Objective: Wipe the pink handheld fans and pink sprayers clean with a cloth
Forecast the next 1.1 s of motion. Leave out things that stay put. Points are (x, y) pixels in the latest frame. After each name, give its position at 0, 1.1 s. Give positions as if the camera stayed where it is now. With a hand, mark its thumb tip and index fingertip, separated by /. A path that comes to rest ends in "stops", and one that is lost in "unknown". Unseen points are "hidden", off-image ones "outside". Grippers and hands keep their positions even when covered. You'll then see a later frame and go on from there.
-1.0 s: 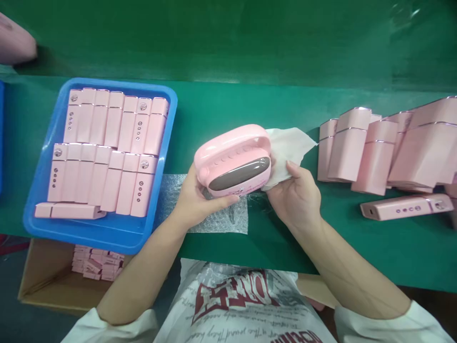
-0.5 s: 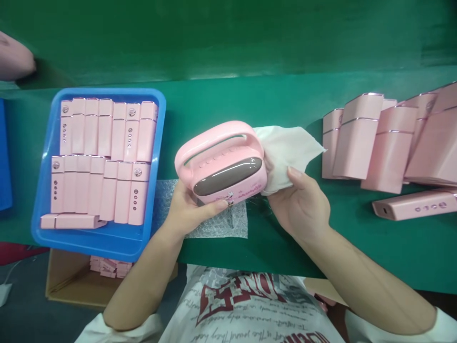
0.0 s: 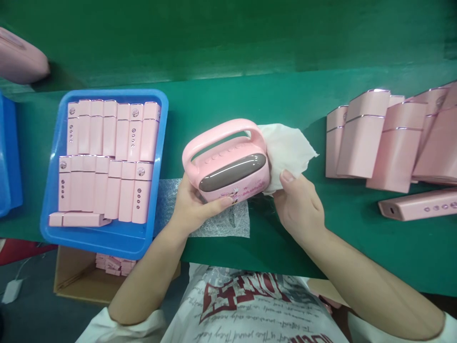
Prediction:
white wiping cloth: (287, 154) outside
left hand: (232, 199)/(218, 173) (240, 192)/(223, 157)

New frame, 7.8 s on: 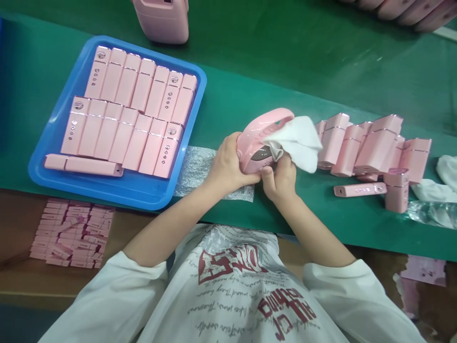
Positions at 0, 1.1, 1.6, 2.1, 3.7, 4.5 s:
pink handled device with dark panel: (261, 141) (263, 143) (248, 144) (262, 146) (260, 137) (271, 127)
white wiping cloth: (297, 143) (312, 137) (287, 135) hidden (302, 140) (310, 148)
left hand: (265, 177)/(243, 137) (261, 180)/(256, 137) (262, 176)/(247, 138) (261, 178)/(252, 136) (249, 131)/(269, 134) (257, 129)/(273, 131)
right hand: (255, 176)/(263, 146) (313, 177)/(300, 133) (257, 187)/(260, 154) unknown

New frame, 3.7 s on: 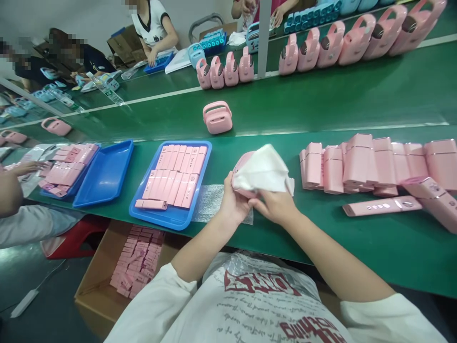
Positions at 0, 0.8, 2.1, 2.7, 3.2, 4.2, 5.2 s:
pink handled device with dark panel: (243, 173) (241, 167) (246, 184) (251, 200) (252, 193) (227, 139) (232, 111)
white wiping cloth: (264, 171) (262, 176) (278, 176) (274, 168) (277, 167) (313, 201) (311, 142)
pink handled device with dark panel: (218, 118) (218, 118) (218, 118) (218, 118) (218, 118) (218, 118) (254, 107)
left hand: (233, 171)/(249, 170) (230, 170)/(246, 168) (228, 181)/(252, 179) (228, 185)/(250, 183) (232, 189)/(244, 176) (232, 133)/(228, 126) (263, 107)/(260, 94)
right hand: (249, 202)/(248, 185) (246, 213)/(242, 192) (280, 199)/(270, 203) (311, 200)/(272, 183) (282, 205)/(266, 181) (300, 178)/(324, 174) (297, 107)/(310, 125)

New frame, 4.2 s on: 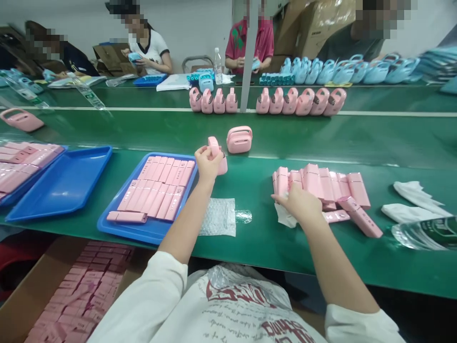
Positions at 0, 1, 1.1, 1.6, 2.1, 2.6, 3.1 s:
pink handled device with dark panel: (218, 157) (222, 135) stops
white wiping cloth: (284, 213) (281, 167) (279, 166) (252, 155) (253, 171) (239, 179) (225, 192)
pink handled device with dark panel: (239, 140) (243, 137) (244, 138) (222, 178) (228, 198) (220, 193) (210, 191)
pink rectangular stick device: hidden (270, 138) (269, 139) (238, 140) (244, 151) stops
left hand: (222, 153)/(218, 146) (246, 135)/(244, 125) (249, 133)/(246, 130) (219, 164)/(227, 163) (231, 184)/(233, 175) (225, 180)/(224, 176) (218, 178)/(221, 174)
right hand: (275, 194)/(291, 192) (271, 140)/(280, 153) (270, 142)/(277, 151) (239, 142)/(247, 140) (254, 171)/(246, 170) (229, 203)/(221, 193) (216, 222)/(214, 208)

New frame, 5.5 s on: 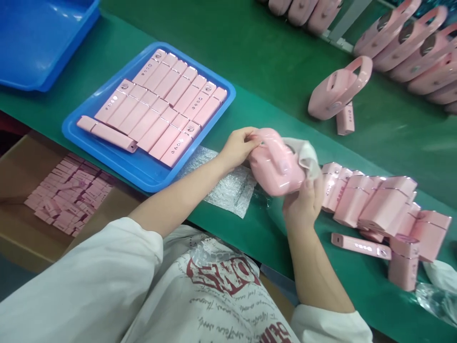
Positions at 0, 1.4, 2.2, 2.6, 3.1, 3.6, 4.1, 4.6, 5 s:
white wiping cloth: hidden (362, 172) (355, 169) (321, 144) (311, 152) (327, 155) (322, 153) (278, 199) (271, 202)
pink handled device with dark panel: (275, 163) (302, 162) (304, 168) (301, 174) (292, 181) (290, 174) (295, 178) (279, 164) (274, 174)
left hand: (267, 139)/(263, 141) (291, 191)/(284, 137) (282, 200)/(305, 140) (275, 199)/(316, 147) (275, 207)/(311, 151) (277, 198)/(302, 146) (275, 206)/(295, 147) (268, 188)/(269, 148) (260, 195)/(279, 153)

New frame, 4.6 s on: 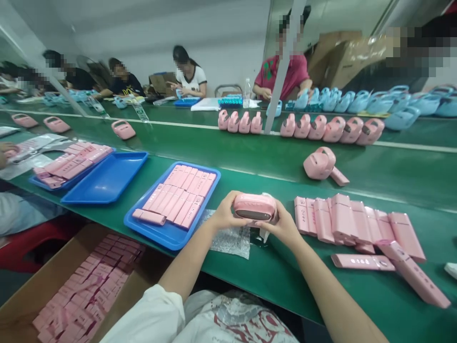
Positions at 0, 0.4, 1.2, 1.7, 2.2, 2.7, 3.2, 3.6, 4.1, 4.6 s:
white wiping cloth: (265, 232) (263, 236) (259, 202) (263, 238) (263, 235) (264, 239) (263, 239) (262, 237) stops
pink handled device with dark panel: (255, 208) (256, 215) (260, 218) (258, 213) (261, 215) (257, 215) (250, 215) (250, 210) (250, 215) (251, 214)
left hand: (252, 224)/(246, 200) (251, 231)/(253, 201) (248, 230)/(255, 208) (255, 230)/(255, 205) (255, 228)/(262, 204) (254, 231)/(265, 197) (246, 235)/(247, 196) (244, 228)/(247, 199) (240, 235)/(247, 202) (241, 232)/(246, 194)
right hand: (254, 222)/(262, 197) (256, 228)/(257, 208) (258, 227)/(262, 215) (255, 227)/(259, 208) (255, 224)/(254, 205) (254, 226)/(255, 209) (249, 226)/(254, 199) (248, 220)/(255, 197) (250, 227)/(254, 201) (251, 225)/(254, 202)

